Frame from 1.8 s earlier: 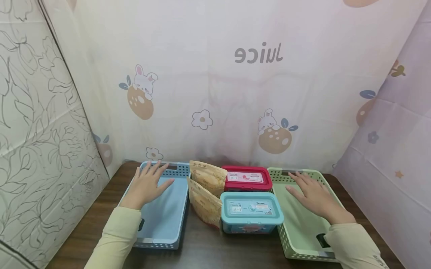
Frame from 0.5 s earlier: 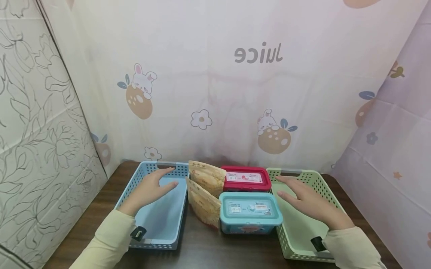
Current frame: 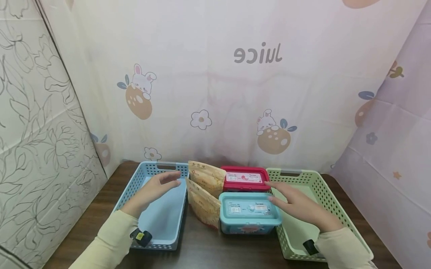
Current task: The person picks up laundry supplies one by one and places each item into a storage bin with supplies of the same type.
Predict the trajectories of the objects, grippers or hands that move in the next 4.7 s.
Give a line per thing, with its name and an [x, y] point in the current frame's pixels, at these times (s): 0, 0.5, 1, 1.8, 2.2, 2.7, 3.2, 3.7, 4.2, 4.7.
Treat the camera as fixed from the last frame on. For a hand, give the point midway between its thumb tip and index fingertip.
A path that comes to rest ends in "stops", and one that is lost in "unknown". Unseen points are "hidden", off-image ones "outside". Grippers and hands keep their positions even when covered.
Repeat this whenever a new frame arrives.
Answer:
yellow stand-up pouch: [204, 205] [204, 205] [204, 205] [204, 204] [204, 204] [204, 205] [204, 204] [204, 199] [206, 193] [204, 188]
left hand: [186, 179] [191, 181] [195, 185] [197, 187] [197, 187] [197, 186] [197, 184] [197, 177] [198, 169] [196, 164]
right hand: [274, 192] [258, 197] [238, 204] [224, 211] [225, 214] [224, 213] [224, 211] [224, 205] [225, 198] [225, 193]

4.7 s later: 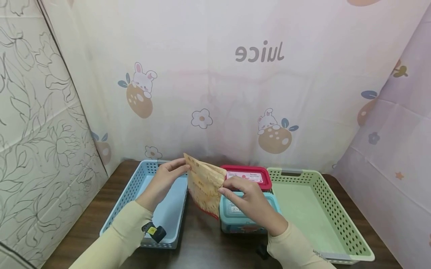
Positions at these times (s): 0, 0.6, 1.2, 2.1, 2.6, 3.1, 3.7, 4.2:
yellow stand-up pouch: [205, 188] [204, 184] [204, 182] [204, 181] [200, 181] [192, 181] [181, 180] [171, 179]
left hand: [196, 163] [192, 163] [191, 164] [188, 166] [183, 166] [175, 165] [163, 165] [153, 164]
right hand: [225, 192] [227, 186] [232, 176] [234, 171] [229, 172] [221, 173] [208, 172] [198, 172]

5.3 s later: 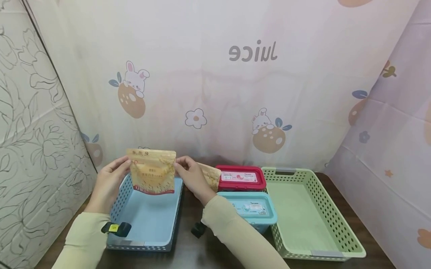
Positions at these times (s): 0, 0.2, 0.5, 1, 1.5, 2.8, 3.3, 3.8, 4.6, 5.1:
left hand: [133, 158] [134, 157] [137, 157] [138, 160] [138, 165] [140, 167] [140, 167] [139, 165] [142, 162] [146, 159]
right hand: [179, 164] [178, 163] [178, 161] [177, 164] [177, 167] [173, 172] [175, 168] [175, 168] [177, 168] [184, 170]

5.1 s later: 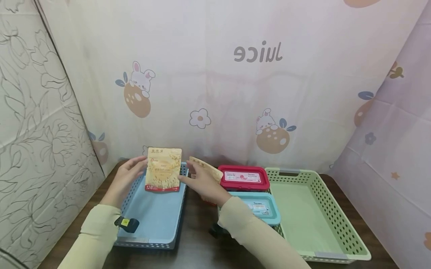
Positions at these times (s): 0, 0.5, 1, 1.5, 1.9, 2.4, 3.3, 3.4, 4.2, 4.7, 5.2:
left hand: [151, 158] [156, 158] [167, 161] [181, 163] [187, 164] [190, 164] [193, 163] [194, 164] [196, 166] stops
right hand: [189, 169] [196, 171] [206, 173] [216, 176] [223, 177] [226, 176] [225, 182] [225, 183] [224, 187] stops

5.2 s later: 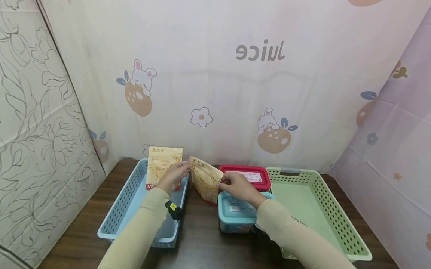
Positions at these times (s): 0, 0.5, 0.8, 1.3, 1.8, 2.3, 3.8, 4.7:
yellow stand-up pouch: [206, 180] [207, 180] [207, 178] [207, 173] [207, 169] [208, 164] [206, 162] [204, 165]
left hand: [197, 165] [198, 165] [199, 163] [197, 157] [197, 152] [196, 147] [192, 148] [188, 152]
right hand: [224, 187] [225, 187] [226, 186] [226, 181] [228, 175] [229, 170] [232, 161] [231, 158]

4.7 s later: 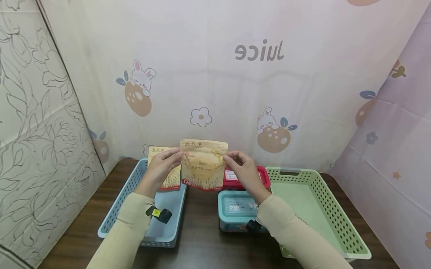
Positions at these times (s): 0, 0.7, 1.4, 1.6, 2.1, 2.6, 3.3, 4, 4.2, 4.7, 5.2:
yellow stand-up pouch: [203, 165] [199, 164] [182, 165] [174, 166] [159, 171] [156, 173] [153, 180] [153, 186] stops
left hand: [188, 152] [184, 153] [165, 152] [157, 153] [142, 158] [139, 162] [137, 167] [138, 175] stops
right hand: [231, 158] [226, 157] [208, 158] [201, 159] [186, 164] [182, 166] [178, 173] [177, 180] stops

